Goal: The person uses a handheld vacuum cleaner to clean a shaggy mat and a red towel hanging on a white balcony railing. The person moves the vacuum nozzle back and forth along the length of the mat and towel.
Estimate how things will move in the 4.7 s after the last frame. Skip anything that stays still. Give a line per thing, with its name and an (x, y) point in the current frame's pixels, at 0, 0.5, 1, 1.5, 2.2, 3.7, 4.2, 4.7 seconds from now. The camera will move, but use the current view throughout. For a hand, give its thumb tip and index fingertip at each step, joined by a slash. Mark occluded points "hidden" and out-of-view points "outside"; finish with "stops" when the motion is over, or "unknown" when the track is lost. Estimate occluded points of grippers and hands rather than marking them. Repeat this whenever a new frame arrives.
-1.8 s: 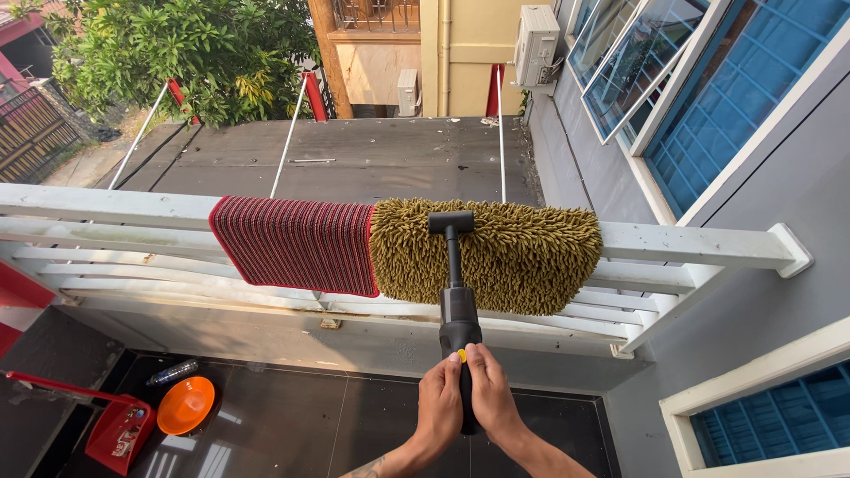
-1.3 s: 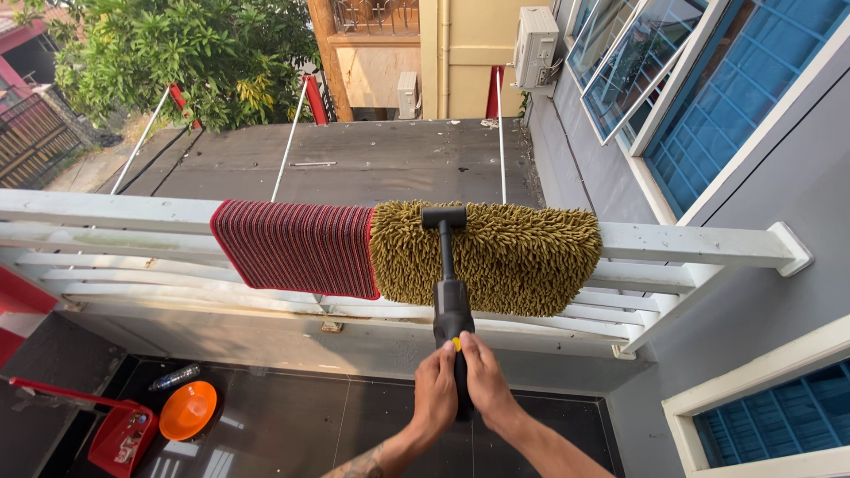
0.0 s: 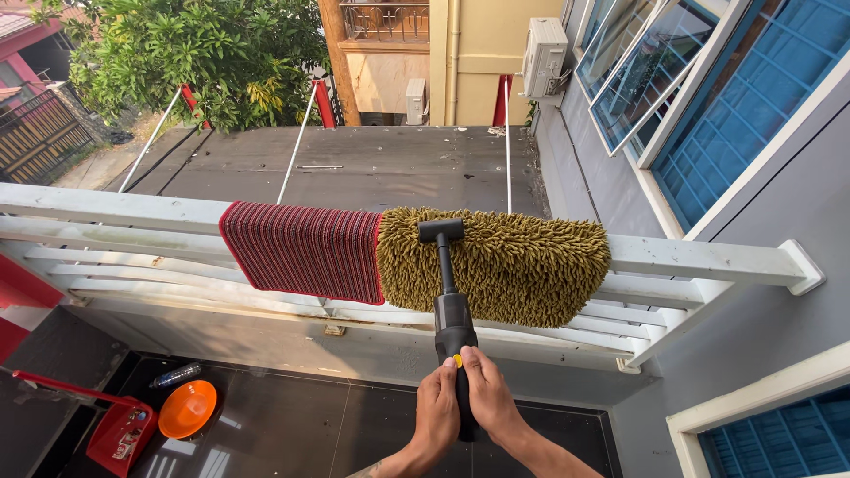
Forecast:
black handheld vacuum cleaner: (454, 321) (449, 313) (447, 303) (442, 293) (439, 311) (424, 285) (422, 291) (422, 312)
left hand: (447, 359)/(461, 383) (441, 348)/(453, 374) (442, 331)/(451, 354) (437, 324)/(445, 347) (432, 346)/(443, 368) (422, 308)/(431, 337) (419, 320)/(429, 346) (419, 345)/(432, 369)
right hand: (468, 347)/(456, 360) (461, 339)/(449, 347) (459, 323)/(453, 329) (452, 311)/(448, 328) (451, 334)/(444, 350) (438, 298)/(431, 318) (436, 306)/(430, 327) (437, 331)/(431, 343)

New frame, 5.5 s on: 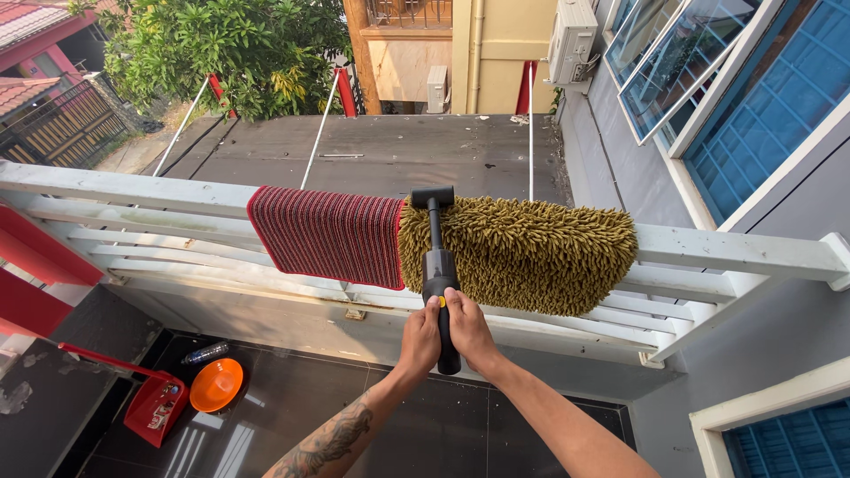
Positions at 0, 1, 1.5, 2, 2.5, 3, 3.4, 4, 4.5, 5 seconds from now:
black handheld vacuum cleaner: (440, 275) (455, 314) (454, 297) (455, 278) (463, 278) (468, 303) (471, 297) (474, 295) (481, 280) (487, 278)
left hand: (433, 300)/(443, 330) (445, 345)/(457, 370) (444, 326)/(454, 353) (448, 301)/(456, 331) (453, 299)/(462, 329) (459, 330)/(470, 355) (459, 325)/(472, 351) (465, 320)/(469, 352) (475, 302)/(481, 330) (478, 303)/(483, 332)
right hand: (450, 291)/(441, 308) (465, 335)/(458, 355) (464, 320)/(456, 338) (465, 293)/(456, 312) (472, 293)/(462, 309) (479, 324)/(470, 339) (479, 320)/(473, 337) (485, 317)/(471, 332) (494, 298)/(479, 315) (497, 298)/(485, 316)

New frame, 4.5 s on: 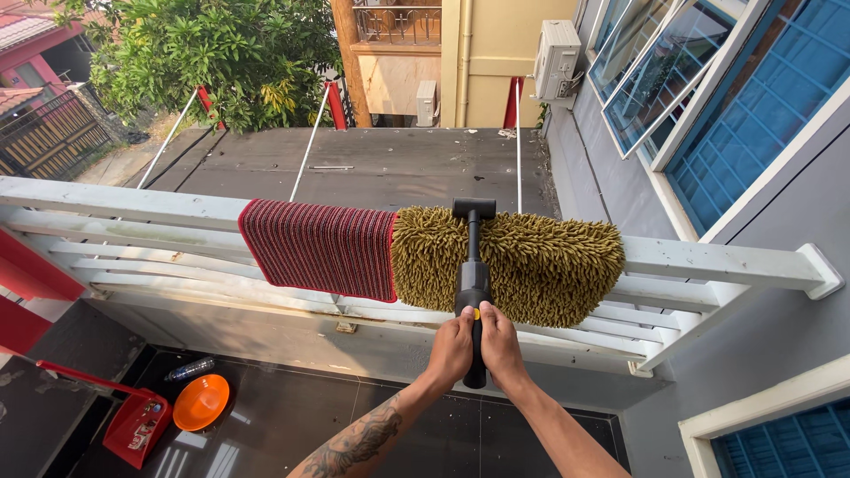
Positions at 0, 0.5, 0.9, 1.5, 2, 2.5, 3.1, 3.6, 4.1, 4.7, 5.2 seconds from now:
black handheld vacuum cleaner: (474, 287) (479, 285) (484, 329) (491, 336) (495, 333) (498, 305) (503, 314) (506, 301) (507, 301) (511, 298) (519, 298)
left hand: (468, 308)/(474, 336) (471, 309)/(476, 338) (476, 360)/(485, 386) (480, 369)/(490, 395) (484, 363)/(489, 392) (488, 329)/(489, 363) (491, 339)/(496, 372) (496, 329)/(505, 342) (499, 329)/(505, 355) (505, 324)/(509, 346) (510, 321)/(515, 344)
right hand: (486, 305)/(472, 321) (490, 304)/(478, 322) (496, 356)/(482, 374) (501, 364)/(484, 379) (505, 360)/(493, 380) (509, 331)/(493, 349) (513, 338)/(497, 355) (518, 321)/(501, 335) (517, 325)/(505, 346) (520, 321)/(511, 341) (524, 321)/(517, 343)

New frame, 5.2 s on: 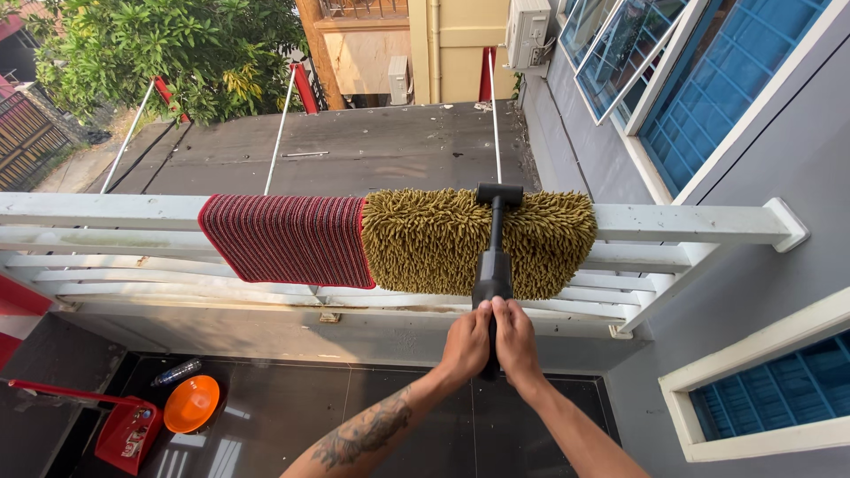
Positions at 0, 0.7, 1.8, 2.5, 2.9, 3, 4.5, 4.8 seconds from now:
black handheld vacuum cleaner: (493, 278) (498, 269) (502, 272) (505, 297) (511, 284) (510, 289) (522, 302) (520, 295)
left hand: (485, 300)/(492, 322) (490, 292)/(494, 321) (493, 294)/(497, 321) (492, 322)/(498, 348) (500, 307)/(503, 335) (497, 311)/(502, 342) (513, 330)/(517, 350) (509, 319)/(514, 343)
right hand: (499, 299)/(494, 321) (504, 286)/(499, 311) (506, 289)/(503, 312) (506, 321)/(504, 345) (514, 304)/(505, 326) (513, 310)/(506, 335) (530, 325)/(521, 348) (527, 319)/(517, 340)

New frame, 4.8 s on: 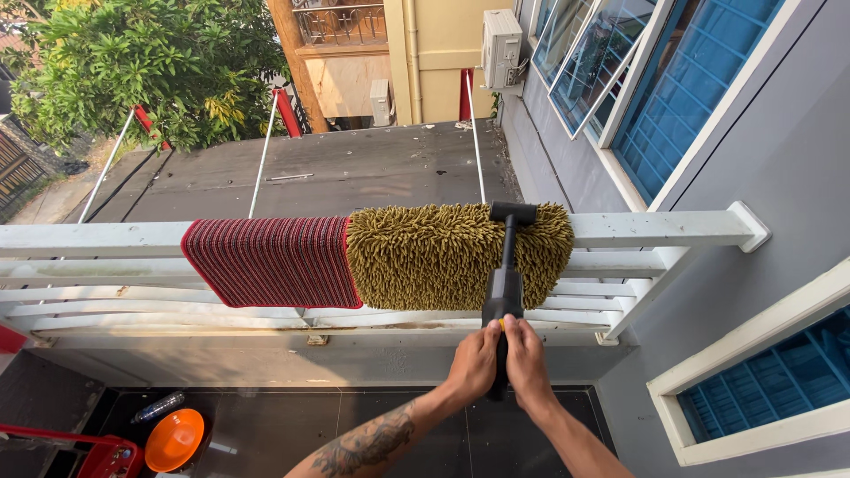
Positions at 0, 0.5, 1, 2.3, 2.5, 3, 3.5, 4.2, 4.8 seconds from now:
black handheld vacuum cleaner: (503, 296) (506, 285) (511, 285) (514, 286) (516, 319) (524, 318) (525, 308) (533, 316) (539, 305)
left hand: (494, 320)/(500, 344) (500, 308)/(501, 333) (501, 307)/(507, 332) (503, 310)/(509, 334) (502, 351)/(512, 373) (508, 344)/(515, 369) (508, 331)/(513, 359) (520, 347)/(523, 373) (524, 331)/(525, 356)
right hand: (512, 319)/(503, 340) (516, 304)/(508, 325) (519, 304)/(507, 321) (521, 309)/(511, 330) (520, 344)/(514, 368) (526, 340)/(520, 367) (526, 331)/(517, 354) (538, 346)/(527, 367) (542, 330)/(533, 352)

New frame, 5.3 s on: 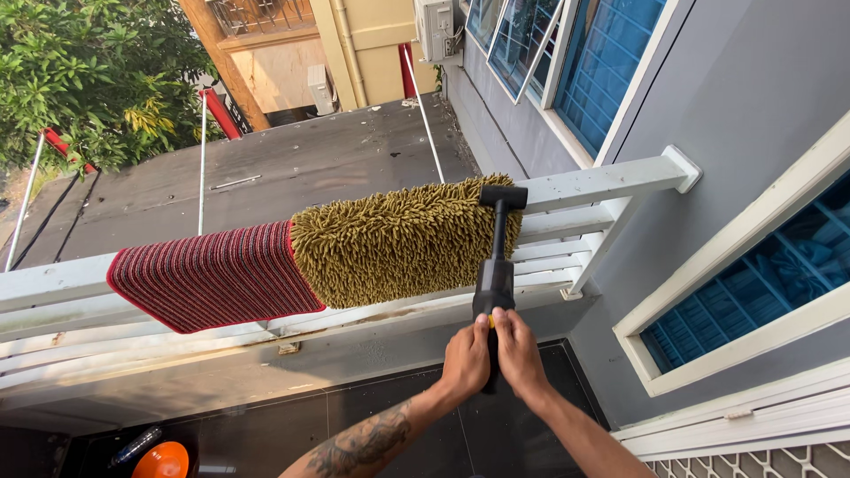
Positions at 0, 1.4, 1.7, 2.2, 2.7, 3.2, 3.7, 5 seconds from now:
black handheld vacuum cleaner: (494, 287) (486, 286) (481, 260) (475, 266) (479, 286) (477, 291) (470, 302) (452, 268)
left hand: (480, 317)/(489, 340) (482, 318)/(490, 339) (480, 284)/(484, 308) (475, 290)/(484, 313) (478, 312)/(490, 332) (474, 319)/(483, 340) (465, 331)/(477, 355) (448, 286)/(456, 320)
right hand: (498, 312)/(495, 336) (497, 309)/(484, 323) (492, 274)/(482, 291) (488, 281)/(476, 295) (492, 308)/(483, 327) (488, 315)/(481, 338) (481, 327)/(476, 349) (462, 285)/(458, 305)

